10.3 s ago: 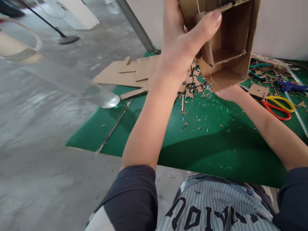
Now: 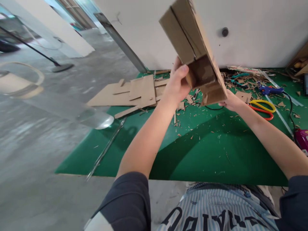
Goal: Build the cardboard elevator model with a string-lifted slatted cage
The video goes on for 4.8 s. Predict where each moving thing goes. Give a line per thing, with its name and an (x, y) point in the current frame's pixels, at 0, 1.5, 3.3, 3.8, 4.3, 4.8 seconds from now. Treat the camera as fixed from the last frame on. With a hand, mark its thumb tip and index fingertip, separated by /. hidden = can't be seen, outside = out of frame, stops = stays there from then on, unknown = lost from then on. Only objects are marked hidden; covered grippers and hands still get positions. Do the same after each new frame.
cardboard elevator model: (197, 55) (185, 64) (189, 66) (198, 66) (193, 66) (198, 66)
black string: (213, 108) (193, 126) stops
left hand: (188, 67)/(196, 44) (170, 65)/(181, 54) (177, 69)/(186, 60) (184, 68)/(190, 57) (188, 66)/(187, 62) (189, 64)/(191, 55)
right hand: (211, 91)/(213, 98) (213, 170)/(218, 169) (238, 88)/(241, 71) (221, 101)/(228, 110) unknown

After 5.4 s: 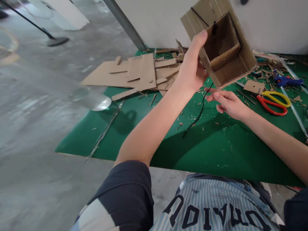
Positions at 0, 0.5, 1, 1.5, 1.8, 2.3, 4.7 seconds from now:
cardboard elevator model: (219, 42) (207, 48) (206, 45) (204, 41) (205, 47) (212, 60) (225, 60)
black string: (201, 112) (227, 112) (228, 111) (225, 115) (227, 117) (232, 117) (232, 117)
left hand: (202, 29)/(214, 33) (203, 47)/(200, 50) (188, 35)/(200, 44) (177, 25)/(195, 32) (196, 45)/(198, 45) (208, 59)/(204, 60) (220, 82)/(214, 58)
right hand: (211, 94)/(207, 104) (228, 101)/(231, 110) (229, 102)/(231, 108) (225, 107)/(230, 114) (228, 114)/(235, 119) (232, 110)/(236, 115) unknown

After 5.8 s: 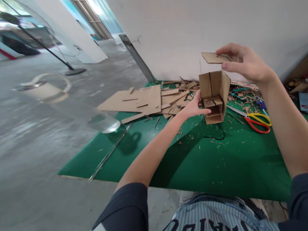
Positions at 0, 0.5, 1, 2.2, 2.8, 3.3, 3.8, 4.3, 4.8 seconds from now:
small cardboard panel with hole: (216, 58) (230, 46) (230, 53) (210, 64) (206, 66) (208, 65) stops
left hand: (211, 112)/(208, 88) (198, 85)/(193, 73) (205, 71)/(207, 70) (202, 68)/(203, 70) (200, 63)/(203, 70) (201, 62)/(204, 71) (202, 60)/(208, 69) stops
right hand: (219, 66)/(215, 57) (236, 52)/(227, 48) (237, 53)/(227, 52) (208, 69)/(198, 59) (208, 69)/(194, 62) (208, 70)/(197, 61) (210, 70)/(199, 62) (211, 69)/(200, 65) (211, 71)/(198, 63)

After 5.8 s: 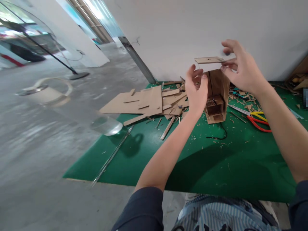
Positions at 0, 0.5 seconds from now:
small cardboard panel with hole: (210, 60) (220, 60)
left hand: (205, 72)/(196, 65) (218, 59)/(212, 24)
right hand: (223, 68)/(218, 46) (217, 64)/(217, 66)

